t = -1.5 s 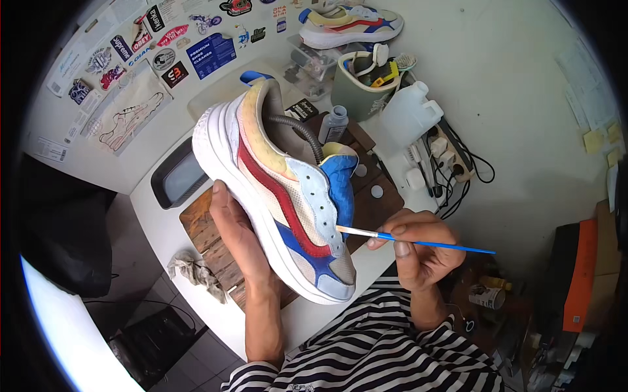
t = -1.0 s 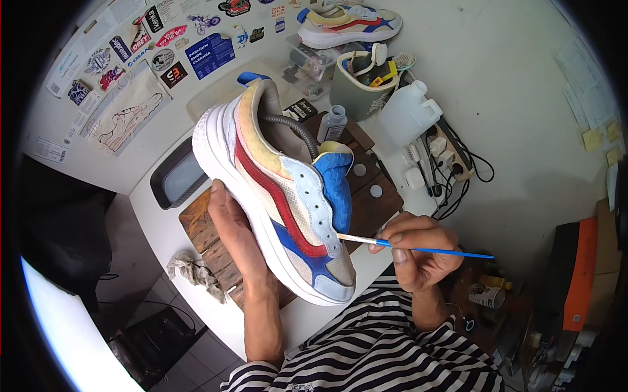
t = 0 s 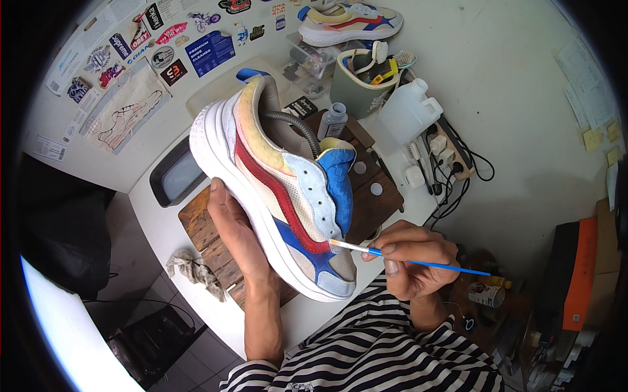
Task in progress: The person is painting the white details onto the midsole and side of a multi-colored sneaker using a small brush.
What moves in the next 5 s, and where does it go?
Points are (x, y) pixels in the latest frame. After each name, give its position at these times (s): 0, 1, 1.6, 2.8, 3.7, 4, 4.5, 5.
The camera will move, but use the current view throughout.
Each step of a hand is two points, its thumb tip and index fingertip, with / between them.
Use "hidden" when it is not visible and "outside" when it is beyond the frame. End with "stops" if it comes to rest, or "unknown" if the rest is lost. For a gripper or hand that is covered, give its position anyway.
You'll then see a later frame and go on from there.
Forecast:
multi-colored sneaker: (279, 188) (274, 189) (273, 188) (289, 189) (377, 201) (383, 203) (350, 218) (343, 228)
small blue paintbrush: (409, 260) (401, 270) (406, 271) (461, 234) (473, 261) (478, 254) (503, 225) (480, 229)
left hand: (211, 185)/(235, 164) (205, 189)/(232, 165) (204, 189)/(229, 167) (216, 199)/(239, 172) (355, 222)/(305, 188) (361, 224)/(315, 190) (302, 210)/(317, 190) (326, 199)/(356, 178)
right hand: (380, 255)/(388, 246) (373, 263)/(381, 255) (377, 262)/(386, 253) (461, 237)/(461, 222) (458, 248)/(469, 239) (463, 240)/(473, 231) (500, 228)/(502, 216) (476, 231)/(474, 219)

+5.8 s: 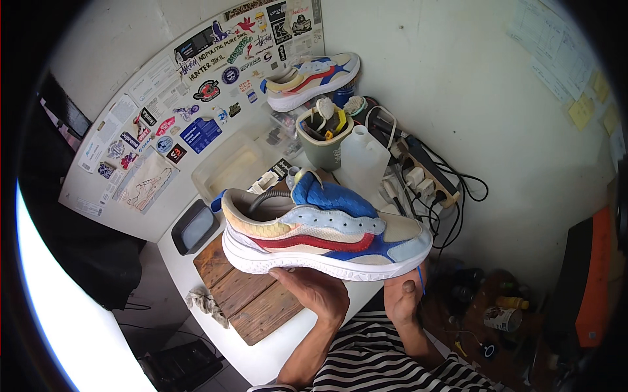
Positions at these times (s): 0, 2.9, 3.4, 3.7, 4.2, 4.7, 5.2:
multi-colored sneaker: (319, 230) (322, 296) (312, 296) (307, 306) (302, 305) (302, 304) hidden
small blue paintbrush: (420, 276) (417, 252) (412, 239) (344, 212) (341, 206) (326, 214) (324, 216)
left hand: (273, 275)/(276, 240) (273, 254)/(284, 266) (263, 266)/(303, 265) (266, 278)/(305, 275) stops
right hand: (410, 287)/(412, 237) (437, 264)/(416, 237) (418, 240)/(402, 226) (335, 217)/(328, 214) (329, 216)/(328, 213) (313, 226)/(315, 220) (313, 228)/(314, 222)

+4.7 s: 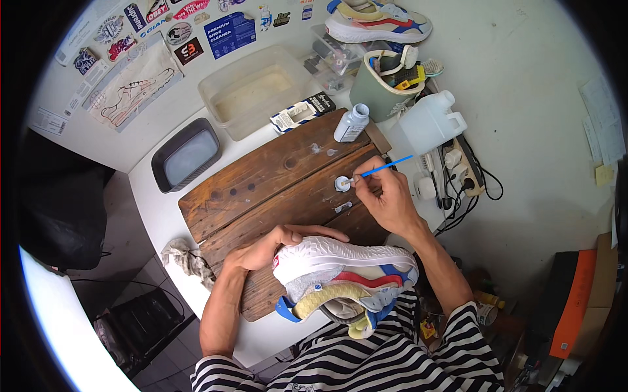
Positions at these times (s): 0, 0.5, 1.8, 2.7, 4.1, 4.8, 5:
multi-colored sneaker: (342, 277) hidden (328, 283) stops
small blue paintbrush: (377, 171) (373, 172) (391, 259) (388, 263) (388, 266) (392, 271) (387, 271)
right hand: (357, 181)/(362, 175) (355, 183)/(359, 177) (365, 268)/(367, 263) (357, 270)/(361, 265) (356, 273)/(363, 268) (349, 280)/(357, 270) (345, 283)/(351, 271)

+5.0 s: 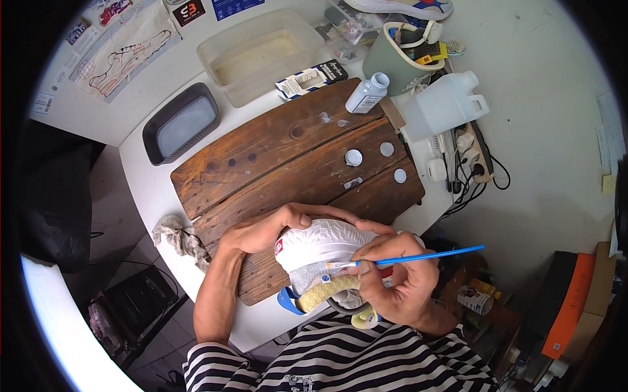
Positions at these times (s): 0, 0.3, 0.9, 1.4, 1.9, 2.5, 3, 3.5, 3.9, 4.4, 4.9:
small blue paintbrush: (405, 259) (399, 264) (402, 261) (416, 252) (398, 151) (428, 188) (409, 240) (410, 250) (407, 252) (408, 255) (403, 258)
right hand: (358, 270)/(366, 257) (354, 270)/(364, 261) (357, 270)/(366, 262) (367, 263)/(375, 252) (375, 157)/(379, 152) (403, 193)/(402, 189) (373, 257)/(376, 249) (371, 263)/(375, 254) (368, 265)/(372, 253) (368, 267)/(373, 256) (361, 269)/(367, 257)

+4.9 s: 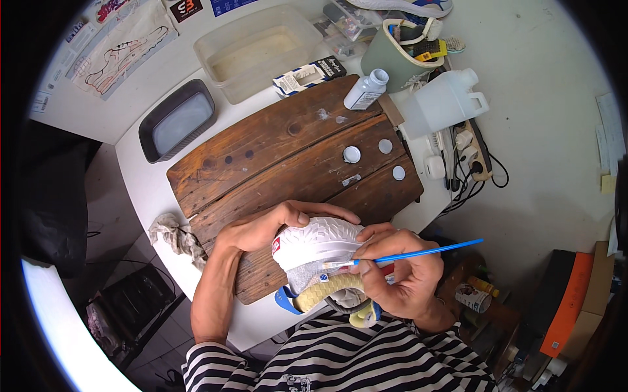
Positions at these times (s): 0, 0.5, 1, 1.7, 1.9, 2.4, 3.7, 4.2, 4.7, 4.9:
small blue paintbrush: (402, 256) (404, 255) (410, 254) (410, 254) (417, 255) (428, 239) (417, 235) (415, 241) (408, 252) (412, 250)
right hand: (360, 267)/(366, 255) (360, 268)/(365, 255) (366, 264)/(372, 255) (370, 265)/(376, 254) (373, 261)/(380, 254) (384, 245)/(391, 236) (389, 247)/(392, 237) (379, 255)/(383, 247) (368, 263)/(374, 255) (372, 261)/(377, 252)

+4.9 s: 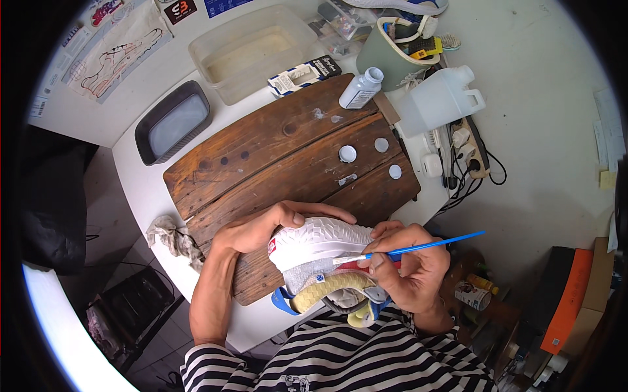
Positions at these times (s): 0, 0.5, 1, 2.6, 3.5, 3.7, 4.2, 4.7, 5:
small blue paintbrush: (409, 249) (404, 256) (406, 260) (415, 251) (409, 288) (400, 291) (402, 286) (402, 292) (408, 290)
right hand: (369, 260)/(374, 252) (370, 264)/(375, 255) (366, 268)/(373, 258) (377, 260)/(382, 252) (370, 282)/(372, 274) (363, 285)/(362, 278) (364, 279)/(367, 274) (366, 284)/(369, 279) (371, 281)/(372, 278)

